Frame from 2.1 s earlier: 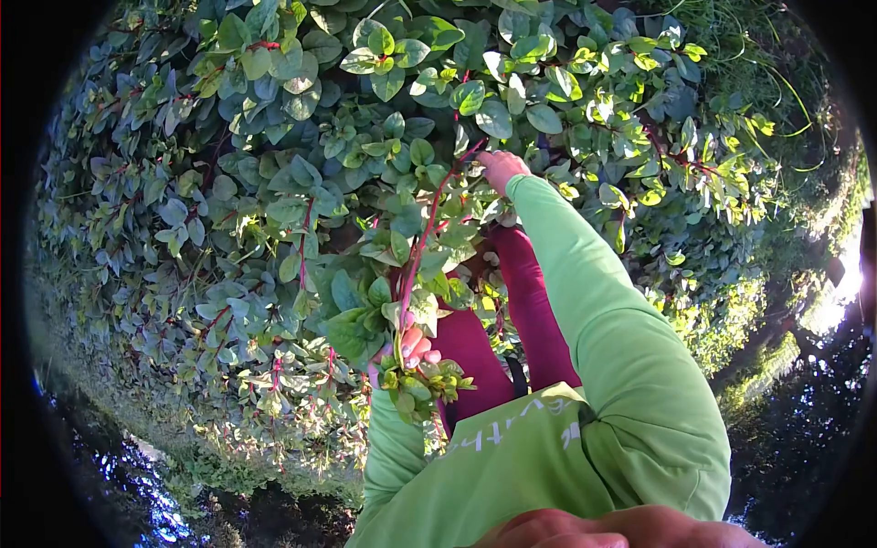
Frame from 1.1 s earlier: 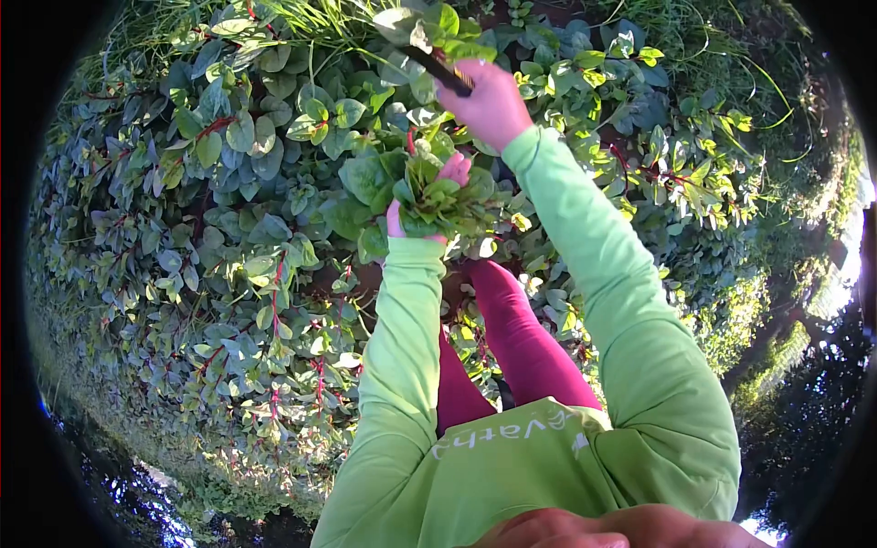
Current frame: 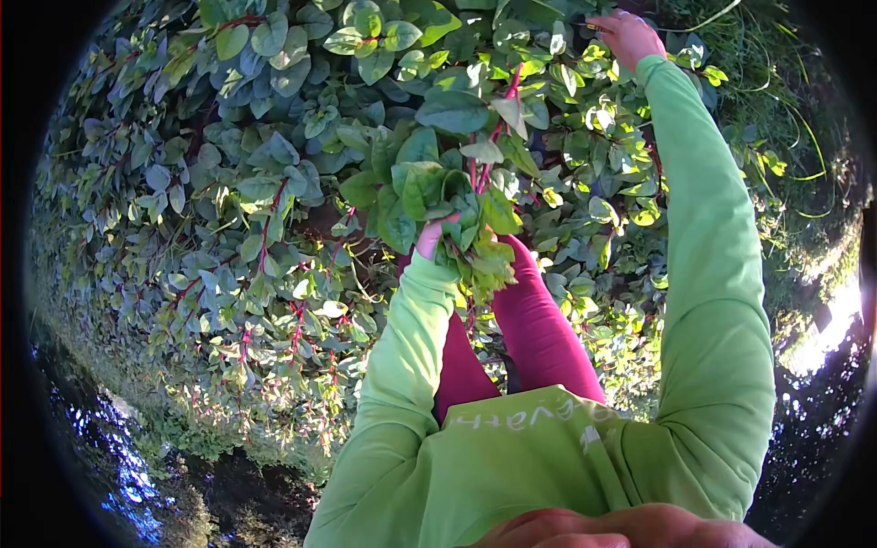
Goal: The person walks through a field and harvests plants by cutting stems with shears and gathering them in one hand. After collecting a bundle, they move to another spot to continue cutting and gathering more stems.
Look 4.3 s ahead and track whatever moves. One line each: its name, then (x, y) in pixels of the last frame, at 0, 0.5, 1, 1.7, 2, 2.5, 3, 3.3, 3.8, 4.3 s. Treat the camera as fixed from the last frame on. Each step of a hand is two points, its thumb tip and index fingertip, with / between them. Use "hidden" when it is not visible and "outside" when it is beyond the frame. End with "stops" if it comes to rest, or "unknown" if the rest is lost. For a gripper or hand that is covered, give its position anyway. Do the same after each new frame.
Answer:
knife with yellow handle: (586, 25) (301, 262) (304, 342) (321, 205) (333, 157) (322, 267) (369, 299) (367, 244) (396, 245) (385, 206)
large bunch of red-stemmed spinach: (445, 195) (345, 365) (295, 277) (296, 293) (288, 332) (290, 378) (346, 296) (345, 290) (339, 295) (345, 285)
left hand: (453, 218)/(467, 202) (346, 412)/(359, 391) (311, 307)/(319, 292) (302, 317)/(313, 295) (299, 365)/(302, 357) (319, 411)/(316, 405) (351, 317)/(361, 302) (349, 298)/(359, 286) (339, 313)/(350, 301) (344, 295)/(362, 277)
right hand: (601, 32)/(587, 17) (314, 257)/(272, 227) (312, 324)/(297, 320) (309, 178)/(307, 172) (340, 166)/(337, 155) (334, 262)/(322, 255) (375, 299)/(368, 295) (368, 272)/(368, 263) (392, 272)/(399, 255) (375, 220)/(382, 203)

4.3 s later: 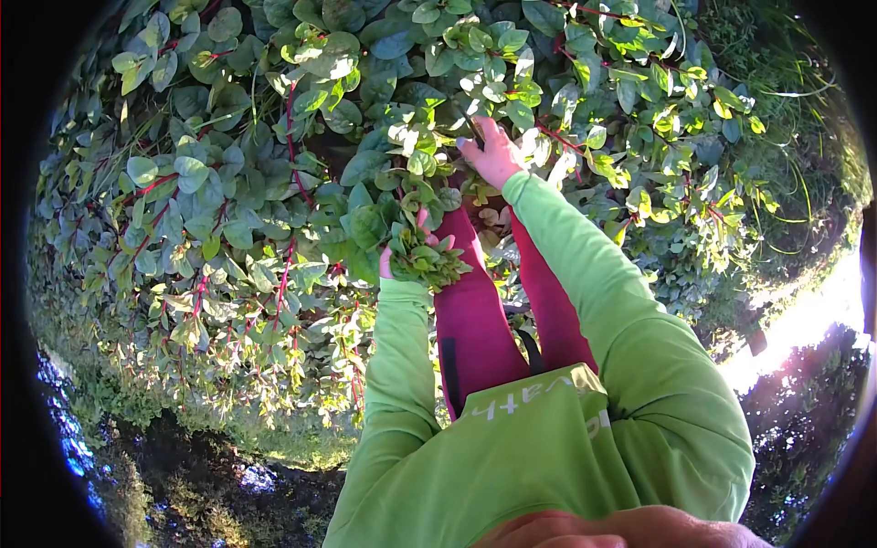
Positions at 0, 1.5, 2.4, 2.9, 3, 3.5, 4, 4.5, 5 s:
knife with yellow handle: (474, 133) (341, 187) (326, 336) (326, 377) (330, 374) (346, 343) (307, 309) (273, 275) (244, 259)
large bunch of red-stemmed spinach: (400, 219) (357, 272) (418, 299) (414, 375) (403, 371) (373, 280) (356, 315) (356, 314) (358, 324)
left hand: (399, 232)/(425, 213) (370, 293)/(382, 252) (438, 323)/(436, 305) (430, 388)/(423, 376) (417, 383)/(408, 368) (385, 286)/(374, 274) (363, 319)/(356, 309) (371, 323)/(365, 316) (369, 330)/(363, 321)
right hand: (460, 146)/(467, 129) (356, 196)/(357, 174) (316, 195)/(313, 187) (321, 362)/(316, 362) (328, 363)/(323, 359) (348, 347)/(341, 331) (305, 233)/(309, 229) (269, 274)/(268, 268) (287, 213)/(288, 203)

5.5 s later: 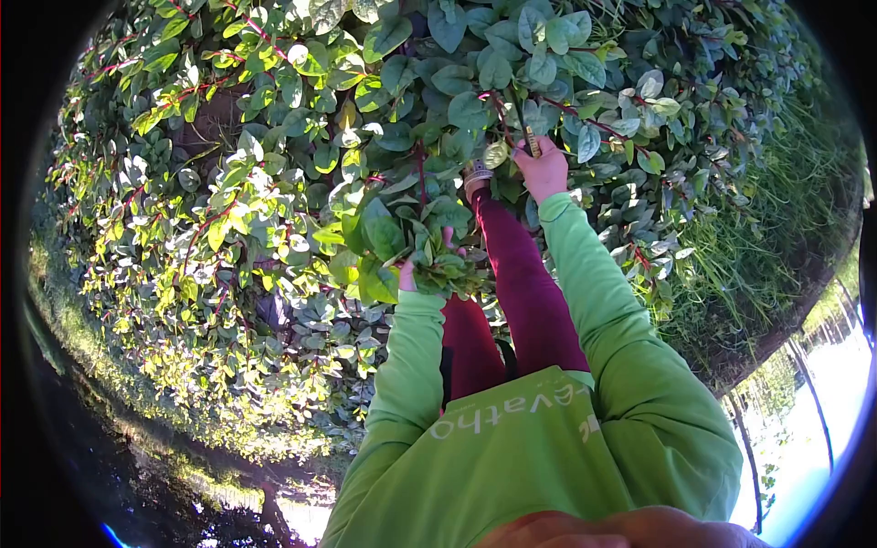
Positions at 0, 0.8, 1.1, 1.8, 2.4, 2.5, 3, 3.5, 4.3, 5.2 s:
knife with yellow handle: (526, 130) hidden hidden (585, 158) (516, 228) (537, 207) hidden hidden hidden hidden
large bunch of red-stemmed spinach: (408, 236) (424, 208) (432, 209) (443, 222) (473, 235) (473, 231) (447, 259) (341, 359) hidden hidden
left hand: (416, 250)/(439, 238) (431, 216)/(448, 206) (429, 219)/(449, 206) (436, 240)/(458, 232) (478, 264)/(487, 254) (478, 268)/(488, 259) (460, 292)/(468, 283) (371, 382)/(383, 367) unknown
right hand: (514, 153)/(522, 150) (494, 131)/(488, 118) (493, 129)/(485, 119) (585, 183)/(590, 175) (525, 252)/(521, 244) (545, 232)/(543, 220) (544, 142)/(544, 138) (635, 269)/(629, 250) (631, 170)/(600, 133) (341, 385)/(340, 386)

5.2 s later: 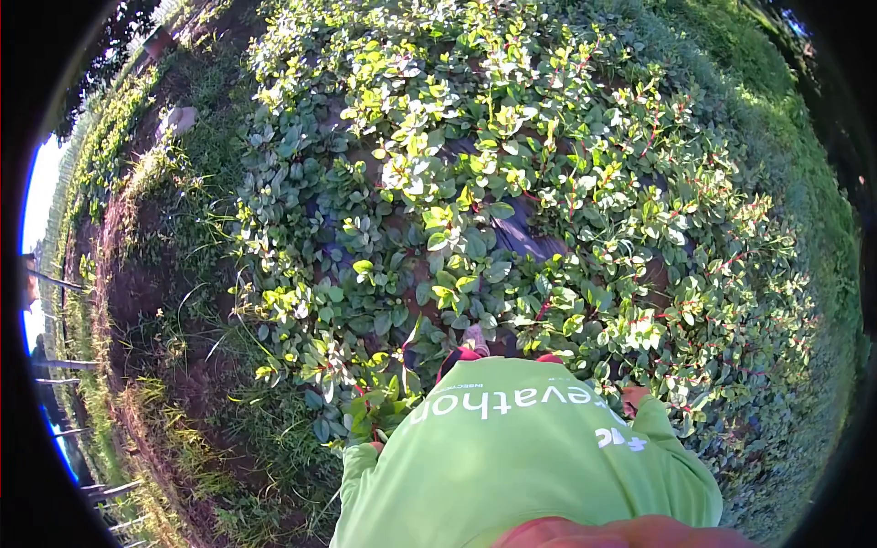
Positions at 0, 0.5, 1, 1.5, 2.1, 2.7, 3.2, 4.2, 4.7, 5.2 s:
knife with yellow handle: hidden hidden (462, 180) hidden hidden (379, 332) (380, 391) (452, 483) (496, 545) outside
large bunch of red-stemmed spinach: hidden hidden hidden (328, 76) (371, 24) hidden hidden hidden hidden hidden
right hand: (620, 399)/(622, 399) (581, 307)/(577, 304) (471, 187)/(472, 185) (441, 203)/(444, 205) (387, 229)/(396, 232) (350, 327)/(352, 331) (372, 383)/(371, 392) (454, 477)/(447, 476) (498, 539)/(487, 540) (506, 546)/outside

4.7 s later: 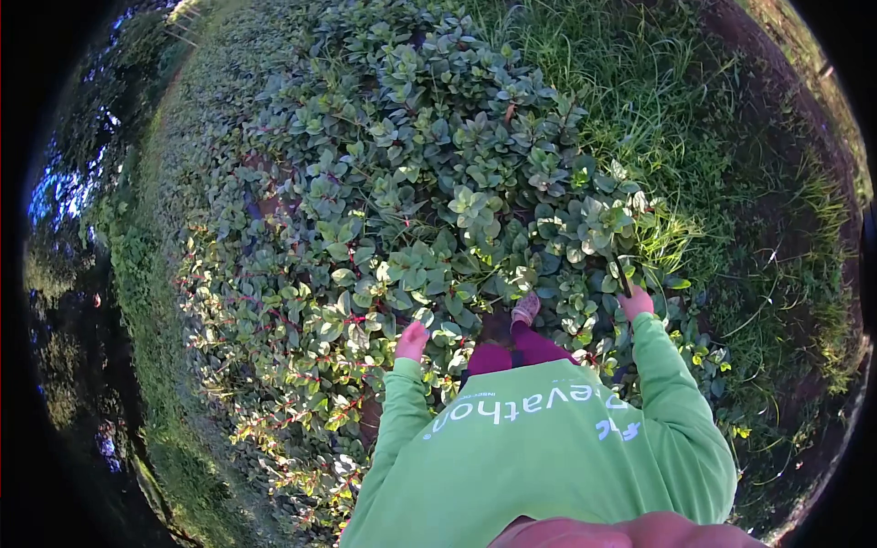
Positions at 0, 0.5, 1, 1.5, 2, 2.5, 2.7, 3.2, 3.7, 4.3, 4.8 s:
knife with yellow handle: (621, 275) (598, 210) (537, 252) (578, 247) (584, 252) (590, 257) (566, 252) (559, 261) (566, 280) (566, 261) (565, 242)
small bunch of red-stemmed spinach: hidden (616, 209) (561, 235) (546, 260) (551, 261) (551, 248) (552, 255) (549, 261) (546, 262) (553, 241) (588, 236)
left hand: (428, 333)/(419, 320) (434, 305)/(431, 293) (538, 249)/(536, 249) (539, 276)/(538, 280) (536, 265)/(537, 268) (535, 262)/(537, 268) (539, 271)/(540, 277) (537, 277)/(541, 284) (532, 266)/(538, 271) (549, 252)/(556, 253) (580, 242)/(585, 249)
right hand: (619, 295)/(630, 290) (596, 224)/(605, 216) (533, 261)/(542, 253) (580, 248)/(581, 249) (590, 262)/(589, 264) (585, 259)/(586, 271) (554, 256)/(559, 262) (558, 263)/(562, 270) (569, 283)/(569, 282) (654, 201)/(661, 198) (574, 250)/(577, 244)

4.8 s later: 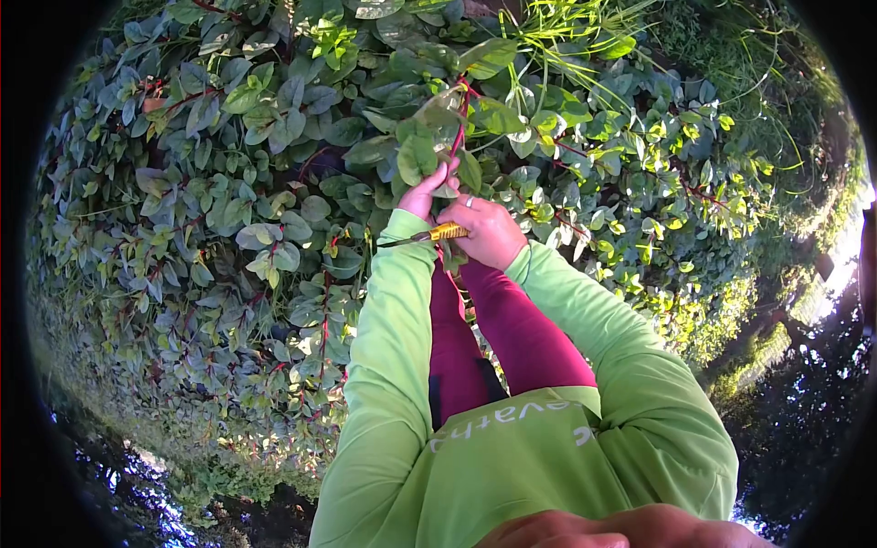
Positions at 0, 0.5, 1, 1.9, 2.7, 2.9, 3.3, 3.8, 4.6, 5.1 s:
knife with yellow handle: (428, 236) (469, 116) (517, 85) (425, 186) (552, 93) (483, 150) (352, 314) (352, 409) (336, 374) (327, 353)
small bunch of red-stemmed spinach: (445, 151) (434, 187) (413, 246) (415, 158) (406, 207) (424, 265) (401, 347) (347, 381) (383, 344) (407, 378)
left hand: (441, 168)/(457, 162) (435, 199)/(444, 192) (446, 261)/(453, 246) (403, 170)/(417, 156) (420, 220)/(418, 240) (428, 262)/(448, 285) (409, 347)/(423, 331) (367, 375)/(378, 377) (384, 346)/(383, 334) (411, 385)/(409, 374)
right hand: (454, 227)/(447, 213) (484, 121)/(478, 109) (538, 112)/(550, 90) (433, 199)/(424, 184) (551, 101)/(555, 89) (487, 177)/(492, 172) (363, 320)/(358, 309) (352, 398)/(345, 396) (342, 329)/(341, 323) (329, 358)/(323, 347)

